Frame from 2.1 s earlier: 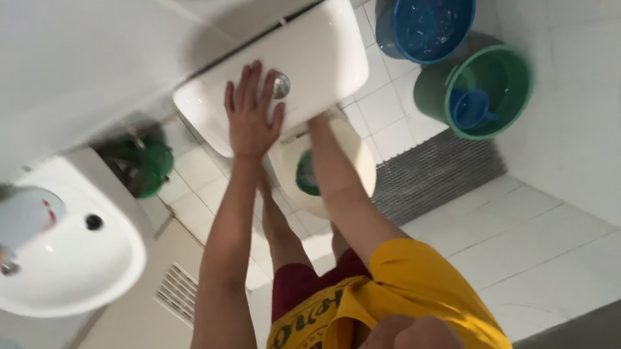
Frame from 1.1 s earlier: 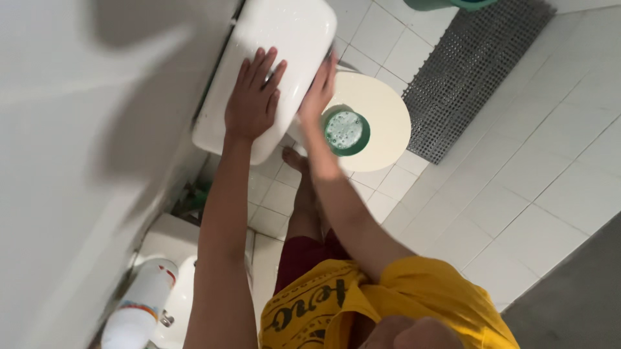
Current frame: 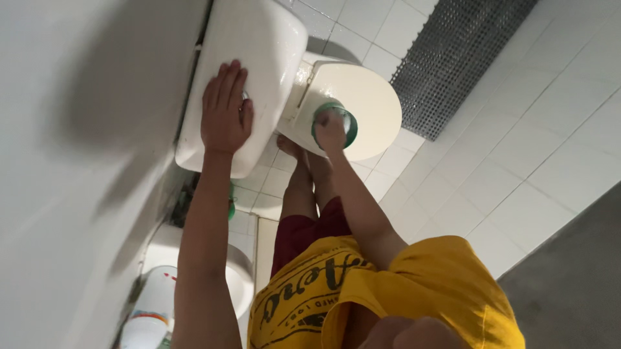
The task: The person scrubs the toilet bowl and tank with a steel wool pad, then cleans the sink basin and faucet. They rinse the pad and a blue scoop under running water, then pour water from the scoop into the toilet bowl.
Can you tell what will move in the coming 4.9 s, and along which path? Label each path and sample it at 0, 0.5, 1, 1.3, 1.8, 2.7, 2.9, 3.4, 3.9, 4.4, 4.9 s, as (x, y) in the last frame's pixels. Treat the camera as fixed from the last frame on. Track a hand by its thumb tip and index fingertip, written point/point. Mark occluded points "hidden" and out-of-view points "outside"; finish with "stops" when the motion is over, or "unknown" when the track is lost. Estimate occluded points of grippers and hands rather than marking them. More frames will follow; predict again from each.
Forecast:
gray steel wool pad: (322, 118) (344, 147) (187, 177) (164, 206) (125, 254) (125, 254) (125, 254) (125, 254) (125, 254) (145, 264) (71, 230)
white bottle with pink cap: (151, 310) (151, 310) (151, 310) outside outside (77, 307) (106, 218) (160, 75) (130, 74) stops
clear jar with red lid: outside outside outside outside outside (53, 243) (152, 136) (209, 63) (188, 64) stops
green toothbrush and beige comb: hidden hidden hidden hidden (42, 261) (42, 261) (42, 261) (42, 261) (42, 261) (42, 261) (78, 209)
left hand: (246, 99)/(243, 70) (261, 74)/(257, 51) (142, 222)/(112, 243) (66, 229)/(41, 239) (75, 334)/(78, 333) (119, 265)/(108, 271) (150, 182)/(130, 180) (206, 62)/(159, 44) (171, 155)/(129, 141) (90, 260)/(60, 256) (108, 204)/(73, 210)
right hand: (318, 122)/(322, 116) (325, 139)/(327, 132) (179, 176)/(169, 165) (158, 169)/(127, 162) (105, 229)/(66, 215) (113, 219)/(79, 189) (186, 129)/(175, 92) (219, 79)/(223, 21) (202, 166)/(198, 144) (190, 227)/(173, 223) (145, 182)/(115, 174)

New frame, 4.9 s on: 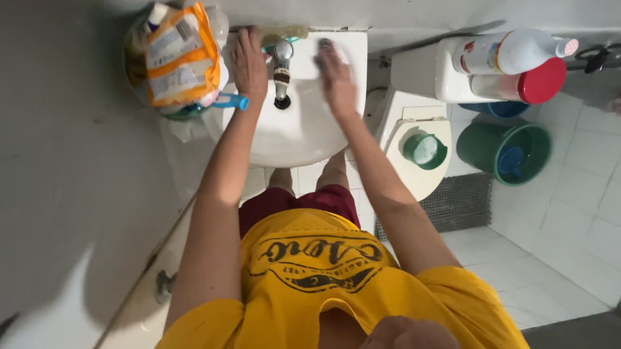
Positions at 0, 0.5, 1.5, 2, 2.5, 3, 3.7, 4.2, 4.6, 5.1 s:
gray steel wool pad: (324, 52) (324, 49) (237, 106) (266, 118) (289, 128) (295, 122) (271, 91) (317, 52) (320, 53) (351, 70)
green toothbrush and beige comb: (281, 35) (279, 33) (214, 133) (203, 140) (208, 147) (239, 142) (235, 144) (249, 124) (262, 111) (281, 124)
left hand: (265, 51)/(252, 25) (266, 54)/(256, 31) (221, 157)/(214, 154) (212, 162)/(203, 159) (216, 168)/(208, 165) (240, 163)/(233, 158) (237, 165)/(227, 160) (248, 147)/(241, 141) (256, 124)/(248, 119) (267, 126)/(255, 130)
right hand: (329, 76)/(329, 50) (321, 75)/(322, 43) (245, 108)/(239, 85) (240, 78)/(246, 46) (292, 128)/(288, 118) (292, 125)/(290, 112) (277, 96)/(286, 86) (310, 69)/(319, 51) (321, 62)/(320, 53) (334, 81)/(343, 63)

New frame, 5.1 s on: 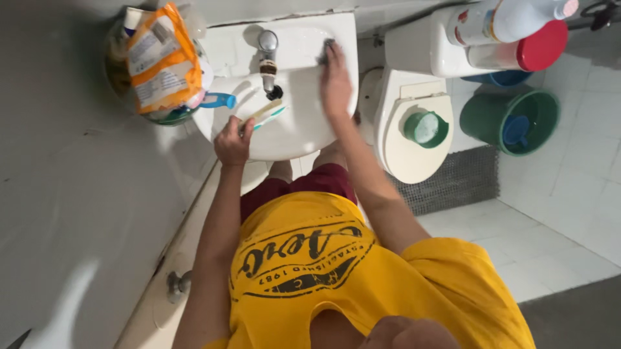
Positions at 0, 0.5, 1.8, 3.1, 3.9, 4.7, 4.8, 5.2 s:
gray steel wool pad: (327, 52) (325, 77) (318, 49) (224, 48) (220, 59) (225, 47) (236, 61) (335, 66)
green toothbrush and beige comb: (263, 115) (266, 121) (270, 117) (273, 114) (269, 105) (273, 101) (274, 101) (259, 112)
right hand: (316, 64)/(322, 43) (325, 95)/(326, 70) (317, 71)/(321, 42) (228, 94)/(210, 67) (220, 70)/(216, 34) (233, 75)/(216, 41) (243, 86)/(219, 57) (337, 93)/(327, 70)

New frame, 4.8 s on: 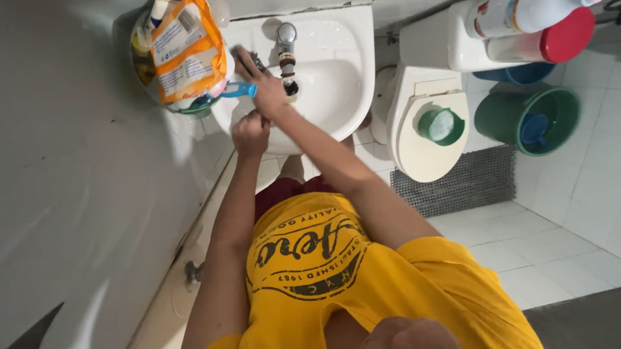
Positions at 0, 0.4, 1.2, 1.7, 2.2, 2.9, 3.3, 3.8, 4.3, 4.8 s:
gray steel wool pad: (252, 62) (351, 66) (309, 56) (235, 120) (268, 143) (329, 104) (328, 93) (246, 95) (268, 101) (295, 119)
green toothbrush and beige comb: (290, 101) (276, 111) (274, 25) (263, 40) stops
left hand: (268, 115)/(261, 117) (259, 119)/(256, 117) (250, 37)/(240, 30) (250, 65)/(238, 46) (252, 118)/(245, 102) (262, 124)/(246, 102) (256, 123)/(242, 105) (249, 125)/(234, 108) (259, 125)/(243, 107) (265, 123)/(245, 100)
right hand: (259, 87)/(236, 58) (353, 93)/(343, 70) (315, 78)/(308, 52) (269, 136)/(264, 127) (264, 132)/(258, 116) (305, 113)/(304, 87) (320, 109)/(311, 94) (244, 102)/(251, 87) (264, 99)/(269, 86) (284, 124)/(283, 111)

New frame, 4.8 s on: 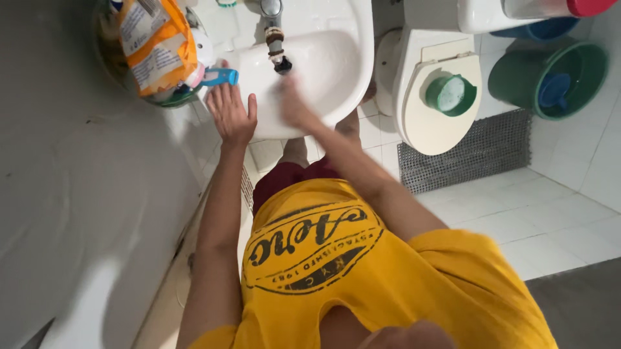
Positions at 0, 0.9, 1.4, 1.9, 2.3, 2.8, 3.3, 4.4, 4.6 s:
gray steel wool pad: (287, 89) (284, 115) (265, 116) (278, 108) (287, 93) (314, 94) (317, 91) (293, 28) (287, 50)
brown and white faucet nozzle: (275, 42) (275, 42) (275, 42) (275, 42) (275, 42) (277, 53) (276, 57) (261, 97) (261, 96)
left hand: (253, 94)/(229, 70) (384, 81)/(396, 41) (267, 101)/(265, 87) (249, 101)/(229, 77) (260, 98)/(235, 77) (287, 66)/(278, 42) (277, 56)/(268, 49) (261, 94)/(256, 94) (262, 91)/(257, 92)
right hand: (276, 95)/(274, 80) (309, 105)/(313, 90) (264, 116)/(258, 105) (287, 114)/(275, 106) (288, 92)/(284, 76) (307, 96)/(309, 75) (313, 85)/(310, 71) (299, 42)/(275, 20) (301, 55)/(274, 34)

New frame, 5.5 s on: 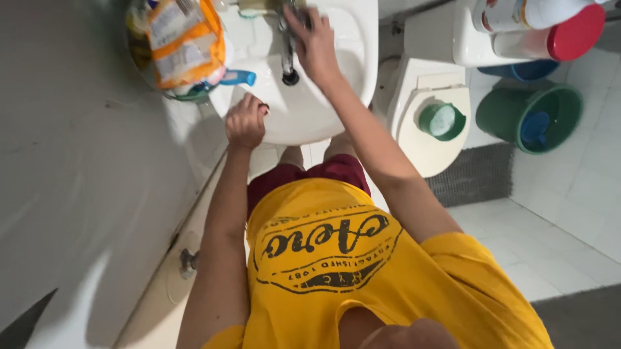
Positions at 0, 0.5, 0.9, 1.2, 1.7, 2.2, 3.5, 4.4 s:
gray steel wool pad: (295, 19) (295, 76) (301, 81) (293, 83) (294, 71) (294, 64) (310, 75) (300, 82)
right hand: (307, 46)/(287, 12) (302, 77)/(286, 50) (301, 65)/(294, 45) (299, 62)/(299, 37) (296, 53)/(297, 26) (302, 50)/(299, 36) (307, 57)/(299, 58) (274, 73)/(281, 62)

